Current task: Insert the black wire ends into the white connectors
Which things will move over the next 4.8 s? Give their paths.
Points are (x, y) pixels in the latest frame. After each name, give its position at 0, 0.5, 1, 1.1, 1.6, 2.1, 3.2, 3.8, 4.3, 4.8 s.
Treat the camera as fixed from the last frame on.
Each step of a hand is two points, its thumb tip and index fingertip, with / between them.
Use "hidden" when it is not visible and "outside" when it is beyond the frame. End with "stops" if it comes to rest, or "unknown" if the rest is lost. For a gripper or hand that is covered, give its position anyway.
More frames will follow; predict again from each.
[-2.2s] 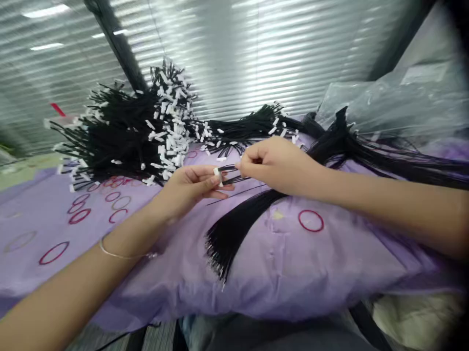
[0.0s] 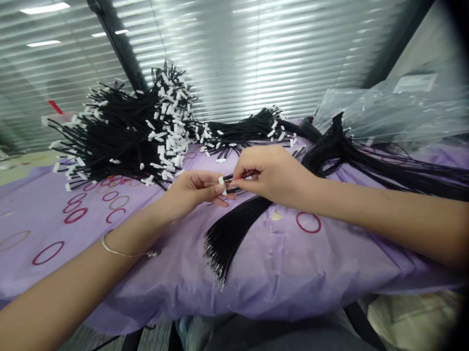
white connector with attached black wires: (223, 185) (224, 188) (222, 196) (222, 183) (212, 174) (217, 182) (220, 186) (222, 192) (217, 180) (216, 177)
single black wire: (236, 179) (234, 184) (230, 192) (228, 182) hidden hidden hidden hidden hidden hidden
single black wire: hidden hidden hidden hidden (215, 202) (232, 175) (233, 182) (232, 187) hidden hidden
left hand: (228, 189)/(235, 187) (231, 191)/(234, 191) (233, 200)/(232, 201) (229, 188)/(232, 187) (218, 177)/(218, 180) (221, 184)/(225, 186) (226, 190)/(228, 192) (229, 195)/(229, 196) (223, 181)/(223, 184) (220, 180)/(220, 183)
right hand: (236, 181)/(239, 183) (233, 185)/(237, 189) (230, 190)/(234, 193) (227, 179)/(229, 182) (222, 201)/(219, 205) (239, 179)/(241, 182) (239, 181)/(237, 187) (237, 189)/(236, 195) (212, 226)/(217, 230) (224, 202)/(222, 205)

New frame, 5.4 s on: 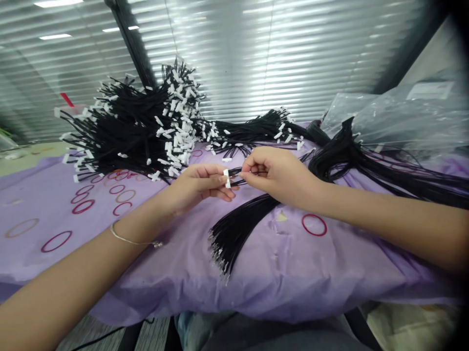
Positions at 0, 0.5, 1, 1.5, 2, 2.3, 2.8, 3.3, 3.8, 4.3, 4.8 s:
white connector with attached black wires: (226, 178) (226, 178) (226, 177) (229, 177) (229, 178) (231, 179) (220, 170) (220, 170) (223, 171) (222, 172) (225, 177)
single black wire: hidden hidden hidden hidden hidden hidden hidden hidden (223, 207) (227, 185) (243, 174)
left hand: (232, 181)/(235, 181) (231, 180)/(234, 181) (230, 179)/(232, 180) (231, 180)/(236, 180) (233, 180)/(238, 180) (234, 181)/(238, 181) (226, 171)/(228, 173) (225, 173)/(224, 175) (226, 172)/(227, 174) (226, 173)/(226, 176) (229, 177)/(233, 181)
right hand: (247, 175)/(247, 178) (241, 172)/(243, 178) (241, 167)/(246, 173) (239, 172)/(245, 178) (246, 176)/(251, 182) (244, 176)/(246, 181) (237, 200)/(240, 199) (223, 220)/(222, 216) (226, 206)/(226, 209) (234, 188)/(235, 194) (249, 177)/(248, 180)

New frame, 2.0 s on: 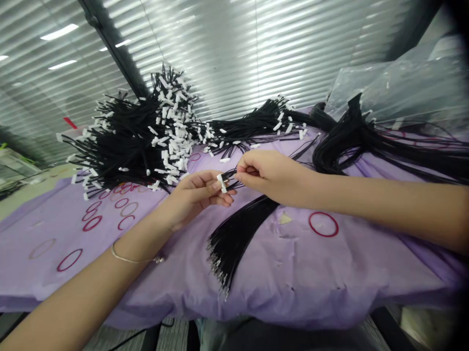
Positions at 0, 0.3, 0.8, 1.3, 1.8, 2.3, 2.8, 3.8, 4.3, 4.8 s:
white connector with attached black wires: (221, 183) (224, 184) (213, 175) (212, 175) (215, 176) (214, 178) (216, 183) stops
single black wire: hidden hidden hidden hidden (217, 216) (216, 193) (236, 177) (230, 179) (225, 188) (233, 184)
left hand: (225, 185)/(231, 184) (226, 187)/(231, 185) (218, 176)/(221, 177) (217, 178)/(218, 180) (218, 177)/(221, 179) (218, 178)/(219, 181) (219, 183)/(226, 187) (220, 182)/(228, 180) (221, 182)/(223, 179) (225, 185)/(227, 184)
right hand: (241, 178)/(247, 184) (238, 179)/(242, 183) (232, 205)/(237, 203) (219, 229)/(219, 223) (220, 215)/(221, 217) (224, 195)/(227, 202) (242, 180)/(242, 183) (236, 182)/(240, 179) (233, 190)/(233, 194) (238, 186)/(239, 186)

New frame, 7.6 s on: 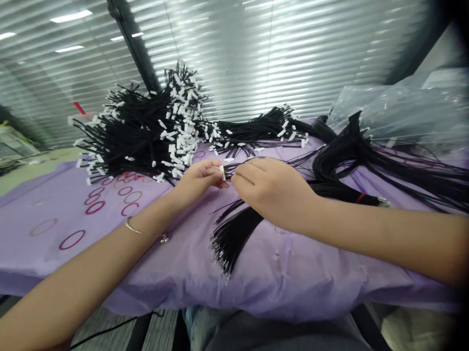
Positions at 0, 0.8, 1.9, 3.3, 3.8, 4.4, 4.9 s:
single black wire: hidden (227, 214) (228, 200) (246, 172) (251, 177) stops
left hand: (228, 176)/(226, 171) (226, 174)/(225, 173) (227, 177)/(228, 175) (227, 180)/(229, 176) (225, 184)/(227, 182) (227, 182)/(228, 177) (228, 184)/(228, 177)
right hand: (240, 182)/(240, 187) (231, 212)/(232, 215) (233, 197)/(235, 201) (247, 179)/(246, 180) stops

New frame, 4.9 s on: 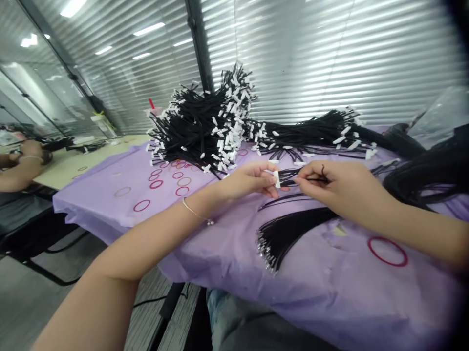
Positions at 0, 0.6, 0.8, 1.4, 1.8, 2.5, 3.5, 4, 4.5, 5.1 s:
white connector with attached black wires: (277, 179) (281, 178) (280, 178) (280, 180) (279, 178) (280, 181) (278, 181) (278, 180) (282, 158) (282, 155)
single black wire: (311, 178) (318, 179) (317, 180) (316, 181) (313, 180) (312, 181) (305, 181) (295, 181) hidden hidden
left hand: (284, 182)/(282, 176) (287, 181)/(284, 177) (287, 181)/(283, 176) (287, 182)/(282, 176) (286, 182)/(282, 177) (285, 185)/(282, 180) (284, 184)/(282, 180) (287, 183)/(282, 176) (287, 169)/(281, 154) (286, 156)/(280, 156)
right hand: (300, 183)/(301, 185) (310, 184)/(305, 186) (308, 183)/(306, 187) (309, 184)/(306, 187) (303, 184)/(302, 188) (301, 183)/(301, 187) (297, 185)/(297, 188) (289, 184)/(290, 187) (274, 219)/(273, 212) (283, 208)/(284, 208)

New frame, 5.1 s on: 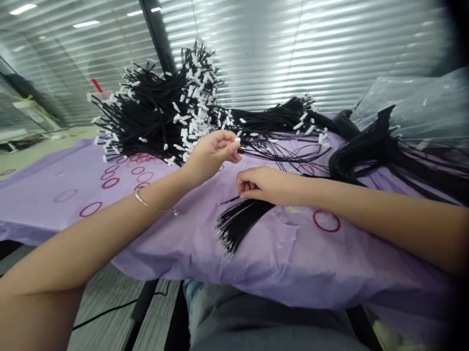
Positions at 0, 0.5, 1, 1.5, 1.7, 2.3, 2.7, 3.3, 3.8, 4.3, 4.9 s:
white connector with attached black wires: (237, 142) (233, 156) (236, 157) (240, 160) (237, 165) (239, 167) (238, 169) (241, 172) (241, 168) (241, 172) (237, 159)
single black wire: (236, 198) (244, 193) (240, 187) (242, 174) (258, 161) (257, 161) (254, 165) (253, 166) (250, 165) (249, 170) hidden
left hand: (241, 144)/(236, 144) (238, 157)/(236, 156) (241, 159)/(241, 160) (246, 159)/(244, 162) (244, 162)/(242, 169) (245, 167)/(242, 172) (244, 170)/(242, 175) (245, 171)/(244, 178) (245, 170)/(248, 174) (248, 175)/(251, 176) (242, 161)/(240, 162)
right hand: (243, 196)/(244, 196) (251, 188)/(253, 192) (242, 186)/(245, 190) (249, 175)/(245, 179) (261, 166)/(262, 171) (263, 164)/(262, 170) (260, 168)/(260, 174) (258, 169)/(258, 174) (251, 167)/(252, 174) (249, 169)/(250, 176) (250, 185)/(250, 190)

